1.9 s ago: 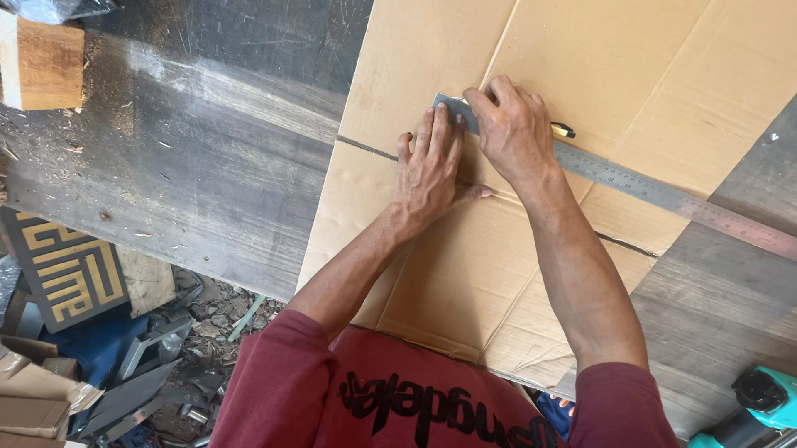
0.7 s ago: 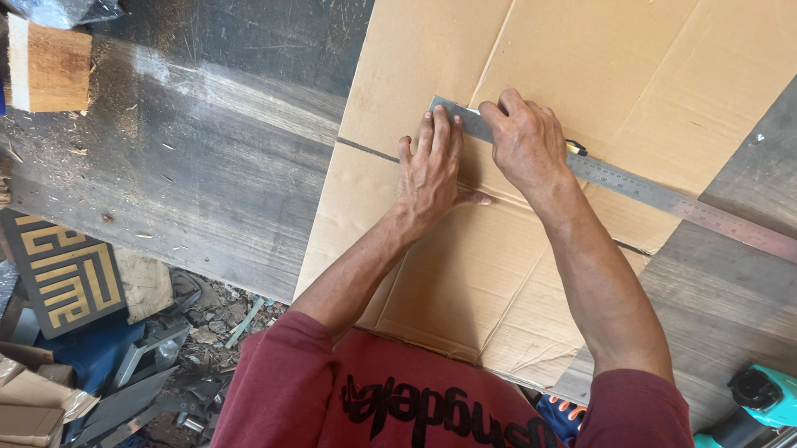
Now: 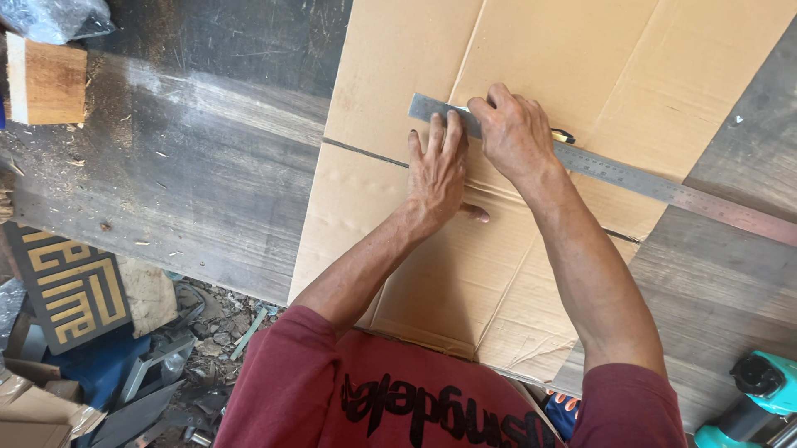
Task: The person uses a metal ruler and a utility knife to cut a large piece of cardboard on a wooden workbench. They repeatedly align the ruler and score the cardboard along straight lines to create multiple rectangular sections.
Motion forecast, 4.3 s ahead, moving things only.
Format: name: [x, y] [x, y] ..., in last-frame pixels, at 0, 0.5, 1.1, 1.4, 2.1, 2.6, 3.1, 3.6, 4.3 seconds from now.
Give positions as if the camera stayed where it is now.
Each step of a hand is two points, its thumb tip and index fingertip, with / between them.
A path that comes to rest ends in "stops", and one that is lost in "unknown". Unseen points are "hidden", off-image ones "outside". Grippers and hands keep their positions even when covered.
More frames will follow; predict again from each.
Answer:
long steel ruler: [654, 188] [659, 188] [664, 190] [666, 187] [672, 193] [679, 196] [683, 196] [684, 200] [694, 203]
yellow and black utility knife: [523, 123] [531, 125] [549, 137] [557, 136] [567, 143] [588, 150] [606, 154] [615, 162] [635, 170]
left hand: [483, 222]/[463, 129] [501, 224]/[478, 127] [509, 235]/[491, 129] [516, 226]/[491, 130] [522, 220]/[504, 137] [531, 233]/[525, 140] [530, 216]/[526, 141] [549, 232]/[543, 150] [570, 241]/[559, 156]
right hand: [482, 116]/[480, 120] [484, 119]/[491, 118] [519, 129]/[512, 126] [526, 128]/[520, 126] [542, 135]/[534, 131] [565, 142]/[555, 139] [581, 148]/[571, 144] [583, 154]/[578, 154] [598, 163]/[595, 161]

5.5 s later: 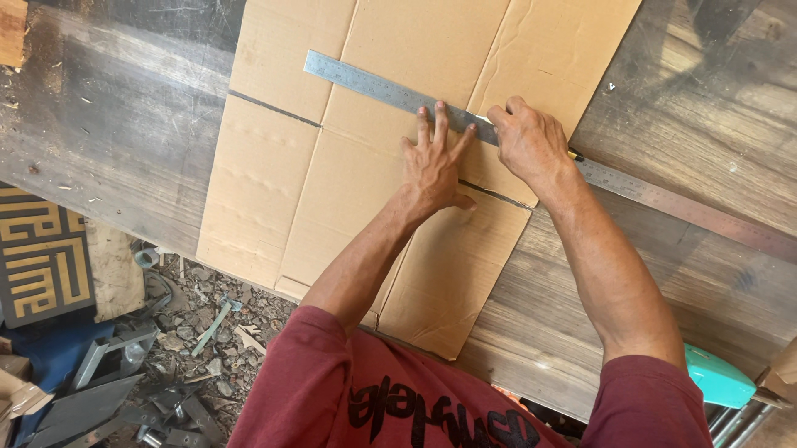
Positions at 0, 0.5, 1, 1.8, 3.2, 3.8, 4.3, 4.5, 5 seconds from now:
long steel ruler: [575, 168] [572, 168] [569, 164] [568, 162] [584, 174] [584, 181] [568, 185] [550, 183] [497, 184]
yellow and black utility knife: [533, 138] [546, 143] [554, 147] [566, 150] [579, 194] [564, 182] [556, 177] [546, 181] [512, 193]
left hand: [469, 211]/[470, 126] [474, 211]/[474, 128] [476, 219]/[485, 132] [481, 216]/[487, 134] [481, 221]/[498, 145] [478, 218]/[480, 146] [412, 166]/[387, 101] [372, 145]/[339, 87] [301, 96]/[279, 59]
right hand: [505, 127]/[499, 128] [511, 133]/[512, 131] [518, 137]/[521, 137] [528, 140]/[531, 139] [550, 180]/[565, 155] [529, 173]/[547, 153] [516, 178]/[536, 156] [509, 182]/[526, 161] [470, 188]/[482, 165]

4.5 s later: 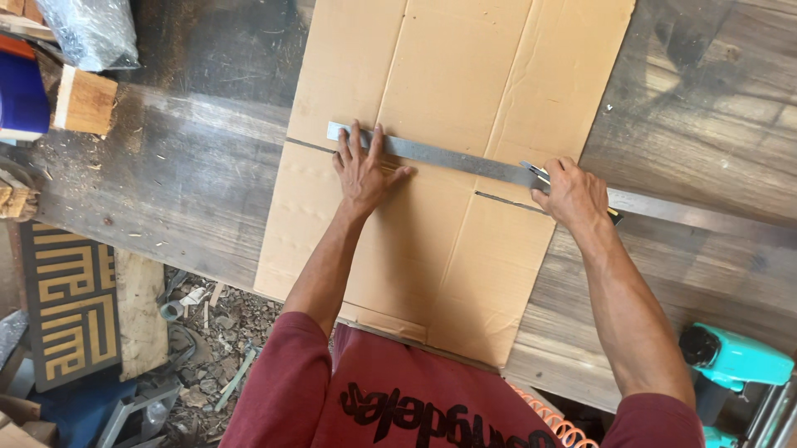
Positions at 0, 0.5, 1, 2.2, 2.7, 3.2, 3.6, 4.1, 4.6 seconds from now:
long steel ruler: [573, 189] [530, 192] [512, 234] [500, 227] [434, 240] [428, 237] [406, 233] [394, 252] [383, 277]
yellow and black utility knife: [568, 189] [544, 198] [505, 223] [495, 222] [453, 263] [438, 178] [429, 174] [416, 180] [415, 189]
large flattened cardboard sheet: [437, 129] [437, 129] [437, 127] [491, 125] [493, 180] stops
left hand: [412, 173]/[381, 127] [350, 137]/[329, 109] [339, 131]/[299, 90] [386, 136]/[350, 108] [406, 150]/[376, 83] [422, 177]/[408, 94] [410, 199]/[421, 114] [405, 194]/[412, 112] [395, 215]/[412, 135]
right hand: [534, 193]/[547, 174] [506, 198]/[513, 178] [467, 222]/[478, 208] [453, 208]/[472, 202] [418, 243]/[443, 242] [421, 172]/[432, 176] [418, 170]/[424, 171] [401, 176]/[408, 171] [400, 179]/[408, 187]

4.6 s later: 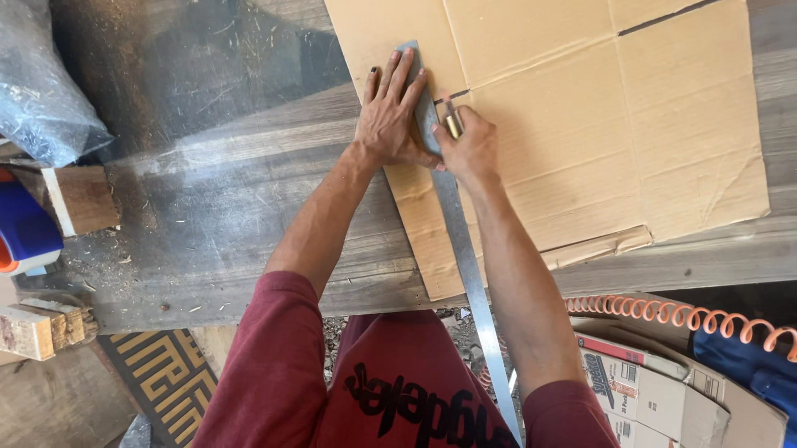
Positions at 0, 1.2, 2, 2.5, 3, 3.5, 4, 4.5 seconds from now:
long steel ruler: [462, 243] [455, 209] [460, 220] [460, 226] [464, 224] [460, 227] [467, 241] [466, 241]
yellow and black utility knife: [456, 128] [462, 109] [462, 105] [452, 131] [470, 239] [474, 281] stops
left hand: [444, 169]/[424, 68] [453, 166]/[421, 59] [443, 173]/[422, 57] [440, 166]/[421, 61] [443, 167]/[423, 75] [444, 168]/[444, 162] [467, 246]/[449, 176] [464, 255]/[449, 178]
right hand: [433, 126]/[447, 130] [435, 109]/[447, 113] [436, 110]/[450, 112] [433, 130]/[443, 128] [451, 235]/[468, 215] [462, 268]/[469, 256] [460, 271]/[477, 256] [462, 276]/[473, 263]

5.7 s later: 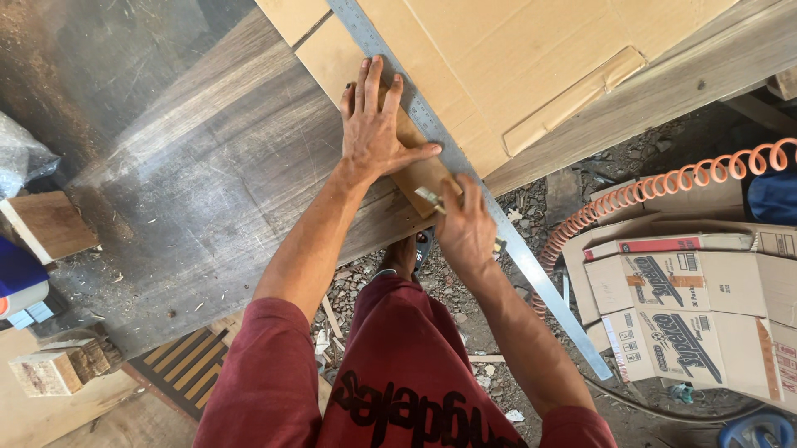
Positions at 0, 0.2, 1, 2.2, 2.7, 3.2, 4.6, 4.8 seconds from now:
yellow and black utility knife: [453, 214] [471, 208] [476, 203] [473, 215] [467, 218] [480, 209] stops
right hand: [443, 196]/[441, 182] [462, 192]/[468, 172] [468, 195]/[473, 169] [457, 195]/[465, 181] [458, 208]/[462, 182] [467, 201]/[472, 176] stops

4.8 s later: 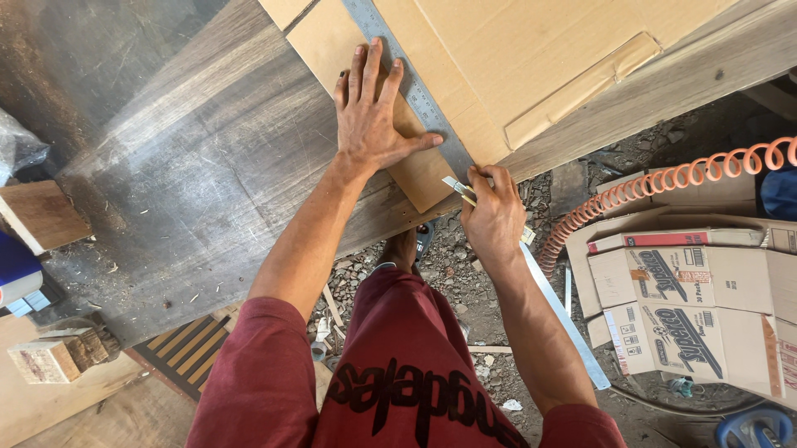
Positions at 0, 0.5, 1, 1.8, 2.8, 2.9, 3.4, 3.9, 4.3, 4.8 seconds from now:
long steel ruler: [458, 157] [457, 155] [456, 151] [426, 99] [395, 52] [395, 49] [395, 48] [394, 50] [395, 55] [402, 69]
yellow and black utility knife: [481, 204] [481, 202] [472, 171] outside outside outside outside outside outside outside
left hand: [444, 142]/[400, 63] [446, 142]/[400, 64] [443, 130]/[392, 52] [407, 55]/outside [359, 15]/outside [359, 16]/outside [360, 16]/outside [358, 21]/outside [360, 22]/outside [360, 28]/outside
right hand: [469, 192]/[472, 168] [469, 193]/[471, 170] [456, 163]/[465, 142] outside outside outside outside outside outside outside

